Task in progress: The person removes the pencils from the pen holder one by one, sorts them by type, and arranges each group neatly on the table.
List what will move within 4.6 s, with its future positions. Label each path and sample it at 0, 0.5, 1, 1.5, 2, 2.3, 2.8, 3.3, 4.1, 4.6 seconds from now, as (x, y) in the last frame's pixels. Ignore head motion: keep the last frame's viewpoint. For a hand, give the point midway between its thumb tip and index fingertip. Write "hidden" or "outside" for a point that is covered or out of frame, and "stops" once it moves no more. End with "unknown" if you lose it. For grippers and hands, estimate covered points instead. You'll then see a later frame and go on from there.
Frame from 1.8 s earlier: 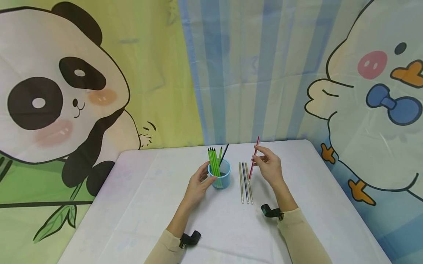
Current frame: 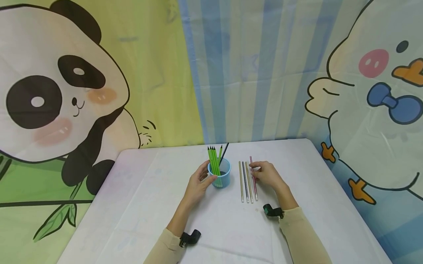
right hand: (249, 170) (249, 171) (249, 172) (248, 172) (248, 174) (248, 174) (249, 175) (249, 168) (243, 156) (239, 156)

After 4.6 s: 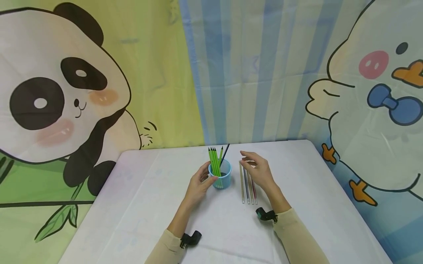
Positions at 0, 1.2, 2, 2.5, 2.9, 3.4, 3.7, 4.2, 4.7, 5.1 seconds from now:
dark blue striped pencil: (223, 159) (223, 159) (223, 159) (224, 160) (226, 159) (228, 158) (228, 156) (232, 152) (234, 151) (239, 153)
right hand: (239, 157) (224, 155) (221, 154) (223, 153) (225, 153) (227, 151) (229, 149) (233, 146) (235, 144) (242, 145)

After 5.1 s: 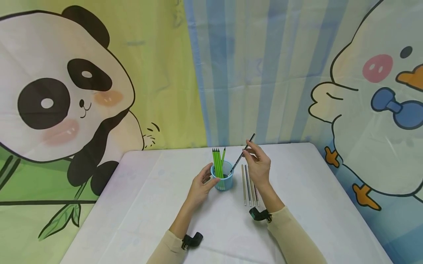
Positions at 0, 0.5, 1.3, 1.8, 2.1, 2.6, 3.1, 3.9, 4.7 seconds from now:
dark blue striped pencil: (241, 155) (251, 152) (257, 152) (256, 155) (258, 156) (261, 158) (259, 166) (259, 173) (260, 180)
right hand: (244, 147) (254, 145) (258, 146) (256, 149) (257, 150) (260, 150) (256, 157) (254, 163) (256, 172)

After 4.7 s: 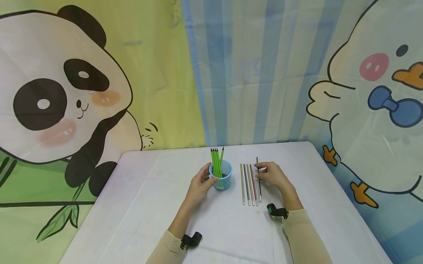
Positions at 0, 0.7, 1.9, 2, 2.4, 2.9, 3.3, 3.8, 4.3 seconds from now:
right hand: (254, 171) (253, 175) (253, 176) (253, 176) (253, 175) (242, 165) (227, 168) (223, 171) (223, 171)

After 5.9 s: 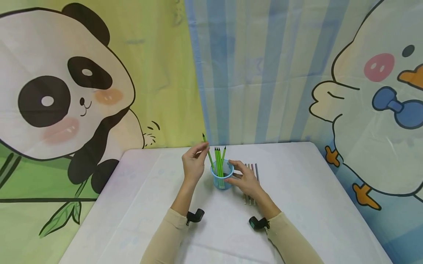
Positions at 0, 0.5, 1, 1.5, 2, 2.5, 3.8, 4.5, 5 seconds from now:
green pencil: (209, 154) (203, 147) (195, 151) (193, 161) (198, 167) (201, 176) (204, 182) stops
left hand: (207, 146) (200, 141) (192, 144) (190, 154) (196, 158) (202, 167) (205, 174) (205, 175) (203, 166)

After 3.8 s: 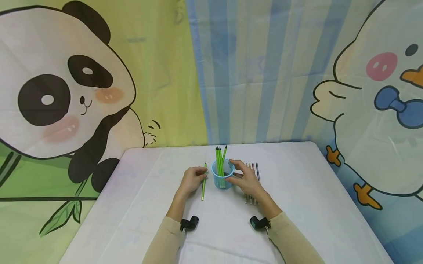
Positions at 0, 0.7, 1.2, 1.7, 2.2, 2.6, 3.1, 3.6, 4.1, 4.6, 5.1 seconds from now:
green pencil: hidden hidden hidden (218, 162) (218, 162) (218, 162) (216, 161) (215, 159) (213, 156) (195, 145) (191, 158)
left hand: (205, 173) (206, 175) (203, 166) (210, 158) (215, 160) (216, 159) (214, 157) (213, 154) (211, 150) (191, 141) (188, 151)

